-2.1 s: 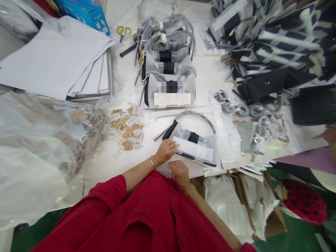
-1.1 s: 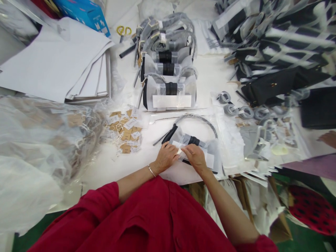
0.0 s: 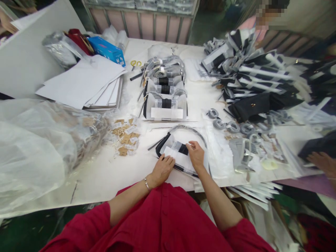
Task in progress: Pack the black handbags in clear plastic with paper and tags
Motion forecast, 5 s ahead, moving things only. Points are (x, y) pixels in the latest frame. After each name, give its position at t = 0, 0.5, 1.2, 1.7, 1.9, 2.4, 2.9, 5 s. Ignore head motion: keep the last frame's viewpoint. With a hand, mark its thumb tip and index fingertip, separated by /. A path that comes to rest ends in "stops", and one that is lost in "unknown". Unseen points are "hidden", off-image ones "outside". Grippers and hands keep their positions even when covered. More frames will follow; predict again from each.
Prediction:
black handbag wrapped in paper and plastic: (180, 154) (185, 154) (184, 154) (188, 156) (187, 158) (185, 158) (182, 157) (176, 160)
clear plastic wrapping strip: (173, 153) (175, 152) (174, 152) (178, 154) (177, 156) (175, 155) (173, 153) (166, 158)
left hand: (172, 166)/(176, 161) (172, 165)/(177, 160) (173, 165)/(176, 160) (174, 167)/(178, 161) (174, 166)/(177, 161) (173, 167)/(177, 162) (173, 166)/(175, 165) (156, 165)/(152, 156)
right hand: (188, 143)/(189, 143) (264, 166)/(263, 169) (260, 170)/(259, 172) unknown

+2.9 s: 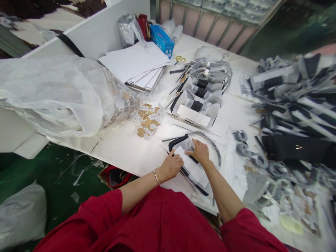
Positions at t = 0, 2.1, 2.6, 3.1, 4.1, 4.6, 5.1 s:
black handbag wrapped in paper and plastic: (191, 162) (184, 163) (185, 163) (188, 164) (192, 161) (189, 165) (199, 155)
clear plastic wrapping strip: (184, 154) (175, 155) stops
left hand: (180, 166)/(182, 166) (163, 157)/(162, 148) (163, 157)/(162, 147) (203, 156)/(214, 157) (200, 165)/(202, 166) (201, 172)/(200, 173) (203, 163)/(208, 158)
right hand: (188, 148)/(195, 138) (199, 161)/(203, 157) (206, 158)/(206, 157) (215, 164)/(209, 164) (209, 171)/(208, 167) (213, 177)/(214, 172) (217, 173)/(219, 168)

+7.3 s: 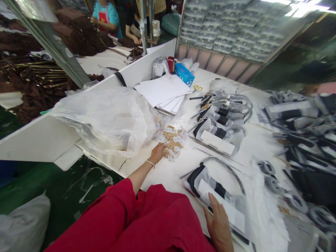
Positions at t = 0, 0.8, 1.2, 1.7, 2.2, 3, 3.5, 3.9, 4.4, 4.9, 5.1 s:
brown hang tag with string: hidden hidden (164, 149) (185, 176) (196, 174) (202, 180) (213, 175) (214, 178) (217, 179) (208, 165) (207, 168)
left hand: (165, 151)/(165, 149) (167, 150)/(167, 150) (163, 148)/(164, 148) (190, 170)/(196, 167) (203, 177)/(204, 169) (201, 183)/(198, 187) (196, 159)/(198, 160) (202, 160)/(203, 161) (202, 163)/(201, 165) (199, 163)/(198, 164) (200, 161)/(199, 162)
right hand: (204, 209)/(210, 194) (205, 210)/(209, 197) (208, 208)/(211, 196) (195, 182)/(195, 173) (198, 178)/(195, 177) (213, 178)/(210, 179) (212, 164)/(212, 165) (205, 158)/(208, 167) (205, 157)/(208, 169) (209, 161)/(205, 164) (207, 163)/(205, 166)

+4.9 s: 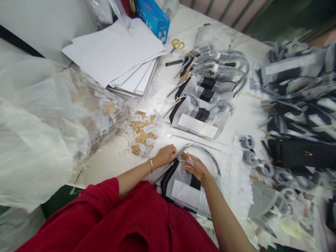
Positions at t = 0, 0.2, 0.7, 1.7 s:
brown hang tag with string: (185, 157) (184, 162) (182, 155) (173, 155)
left hand: (176, 155)/(175, 156) (177, 153)/(175, 155) (177, 152)/(176, 152) (178, 149)/(175, 151)
right hand: (186, 153)/(183, 155) (183, 158)/(182, 158) (185, 158)/(184, 155) (173, 155)/(173, 156)

